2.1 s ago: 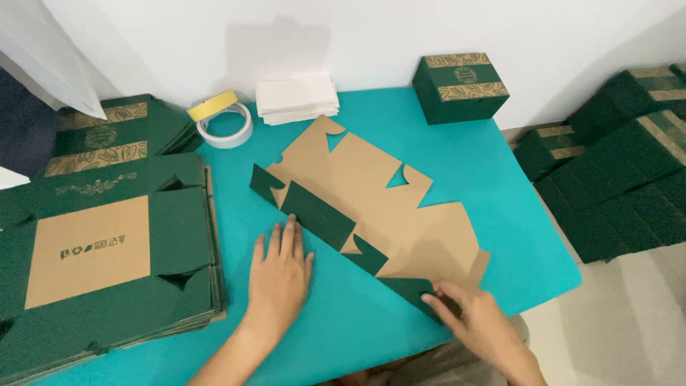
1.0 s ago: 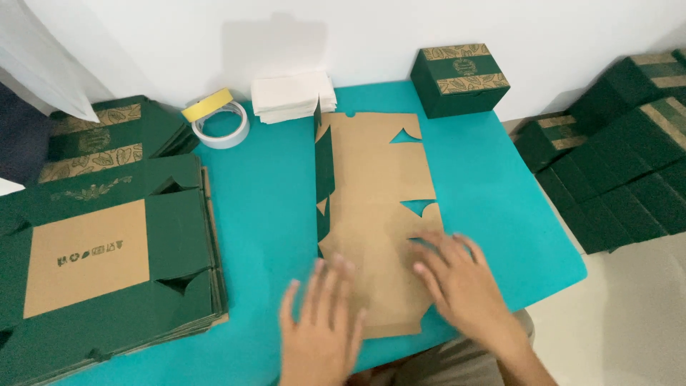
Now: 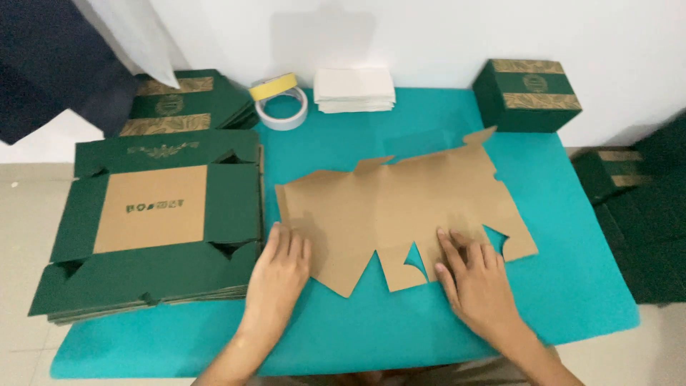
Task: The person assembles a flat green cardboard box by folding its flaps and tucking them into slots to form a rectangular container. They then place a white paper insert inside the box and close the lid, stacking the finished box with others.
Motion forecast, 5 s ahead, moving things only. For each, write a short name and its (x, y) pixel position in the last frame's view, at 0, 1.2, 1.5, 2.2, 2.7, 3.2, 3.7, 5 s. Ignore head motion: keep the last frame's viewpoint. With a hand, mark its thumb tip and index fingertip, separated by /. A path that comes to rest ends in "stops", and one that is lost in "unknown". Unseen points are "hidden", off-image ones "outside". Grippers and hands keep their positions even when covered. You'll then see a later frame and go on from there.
left hand: (298, 251)/(298, 251) (318, 254)/(309, 253) (313, 252)/(306, 250) (331, 287)/(331, 256) (327, 279)/(327, 253) (331, 279)/(330, 255) (364, 283)/(360, 262) (360, 277)/(377, 253)
right hand: (438, 267)/(440, 230) (355, 249)/(355, 246) (356, 246)/(357, 241) (369, 268)/(347, 248) (357, 276)/(337, 252) (359, 264)/(340, 247) (385, 250)/(360, 244) (400, 237)/(406, 231)

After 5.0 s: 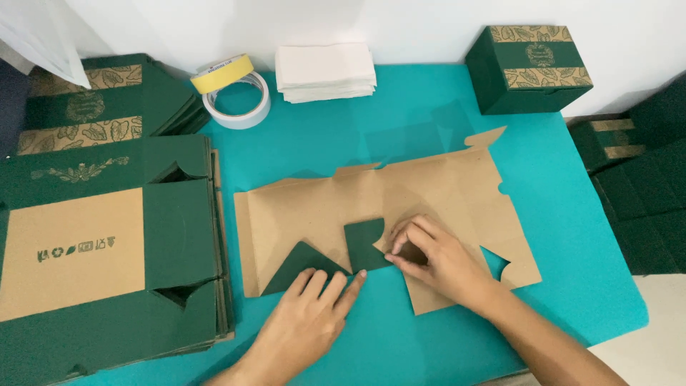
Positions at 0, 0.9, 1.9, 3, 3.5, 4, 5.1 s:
green and brown folding cardboard box: (384, 223) (388, 224) (379, 229) (372, 223) (369, 223) (364, 224) (363, 224)
left hand: (346, 307)/(364, 276) (347, 300)/(366, 268) (381, 299)/(390, 274) (391, 292)/(402, 261) (399, 284)/(407, 255) (425, 273)/(431, 251) (441, 271)/(470, 246)
right hand: (389, 258)/(396, 252) (412, 273)/(382, 266) (451, 306)/(431, 258) (454, 253)/(418, 255) (456, 255)/(432, 250) (465, 249)/(454, 253) (516, 254)/(509, 215)

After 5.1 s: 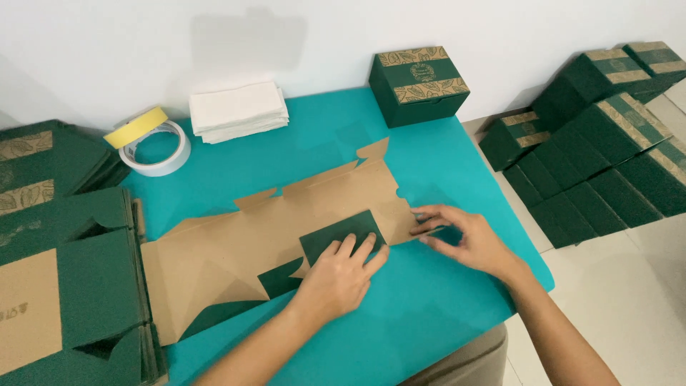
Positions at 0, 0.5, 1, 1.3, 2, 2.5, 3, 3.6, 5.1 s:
green and brown folding cardboard box: (287, 244) (283, 245) (283, 246) (288, 242) (291, 232) (292, 228) (286, 244) (282, 246) (279, 247)
left hand: (367, 274)/(387, 246) (374, 272)/(391, 239) (372, 269)/(391, 239) (374, 274)/(390, 240) (280, 285)/(260, 246) (273, 285)/(296, 250) (271, 313)/(283, 293) (329, 281)/(327, 275) (331, 276)/(332, 283)
right hand: (425, 246)/(413, 212) (406, 230)/(410, 189) (399, 235)/(404, 190) (404, 232)/(401, 183) (417, 232)/(415, 197) (416, 242)/(418, 203) (409, 249)/(415, 212) (399, 267)/(397, 258) (390, 256)/(388, 249)

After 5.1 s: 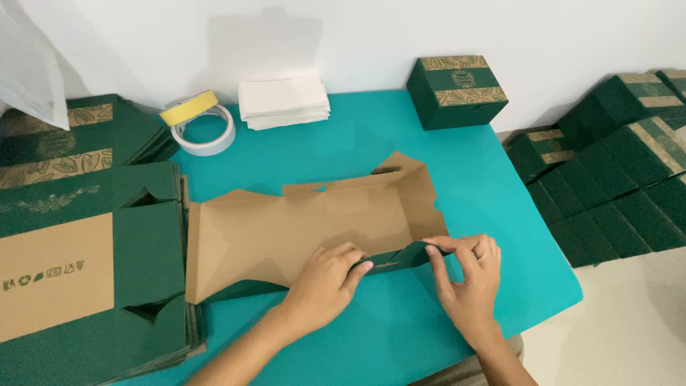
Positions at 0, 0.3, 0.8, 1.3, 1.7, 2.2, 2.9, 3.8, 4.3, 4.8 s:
green and brown folding cardboard box: (322, 231) (322, 231) (318, 232) (323, 231) (326, 228) (328, 229) (292, 234) (286, 239) (291, 241) (292, 238)
left hand: (370, 262)/(367, 271) (370, 263)/(367, 266) (375, 269)/(367, 275) (302, 289)/(312, 267) (299, 313)/(304, 281) (325, 288)/(334, 279) (318, 281)/(313, 271) (328, 292)/(339, 275) (323, 288)/(344, 267) (382, 375)/(357, 326)
right hand: (431, 247)/(429, 240) (426, 249)/(419, 243) (408, 267)/(401, 255) (412, 264)/(410, 251) (417, 264)/(414, 253) (416, 261)/(415, 250) (386, 272)/(384, 265) (377, 278)/(372, 272) (381, 277)/(373, 267) (392, 153)/(363, 146)

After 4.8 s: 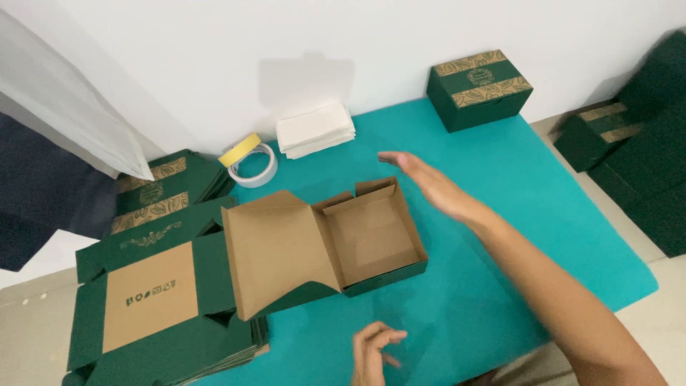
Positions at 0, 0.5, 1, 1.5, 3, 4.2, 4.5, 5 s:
green and brown folding cardboard box: (325, 247) (328, 234) (360, 226) (380, 232) (387, 231) (390, 231) (389, 231) (396, 227)
left hand: (424, 371)/(399, 327) (326, 294)/(313, 286) (303, 252)/(306, 230) (313, 224)/(325, 212) (339, 322)/(349, 302) (339, 317)/(354, 298) (339, 314)/(353, 302) (335, 304)/(350, 288)
right hand: (402, 160)/(380, 158) (443, 205)/(398, 216) (411, 317)/(387, 281) (356, 378)/(354, 316) (396, 282)/(405, 277) (393, 280)/(380, 291) (379, 292)/(376, 294) (406, 289)/(377, 278)

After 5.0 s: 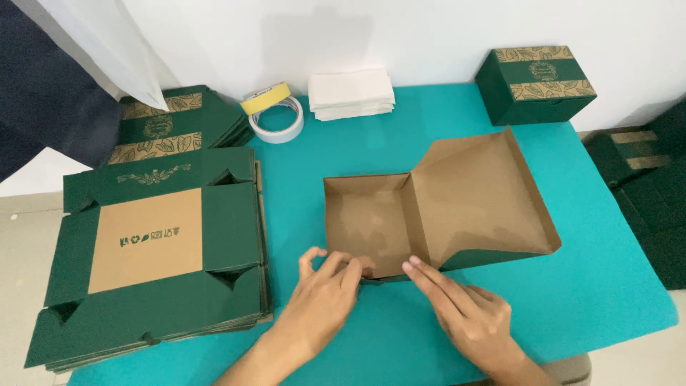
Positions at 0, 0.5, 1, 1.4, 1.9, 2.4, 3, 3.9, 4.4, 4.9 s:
green and brown folding cardboard box: (429, 214) (426, 213) (425, 213) (423, 213) (421, 215) (427, 217) (418, 217) (386, 216) (369, 224) (374, 228)
left hand: (348, 284)/(368, 270) (353, 280)/(356, 275) (344, 275)/(340, 272) (334, 271)/(329, 274) (349, 280)/(340, 280) (358, 275)/(346, 287) (274, 120)/(327, 129) (323, 304)/(333, 255) (313, 335)/(295, 273) (315, 317)/(300, 275)
right hand: (437, 284)/(407, 267) (436, 272)/(406, 261) (439, 271)/(408, 263) (448, 279)/(410, 262) (406, 273)/(405, 267) (427, 278)/(397, 274) (405, 349)/(420, 300) (457, 260)/(438, 228) (448, 267)/(425, 235) (410, 96)/(405, 87)

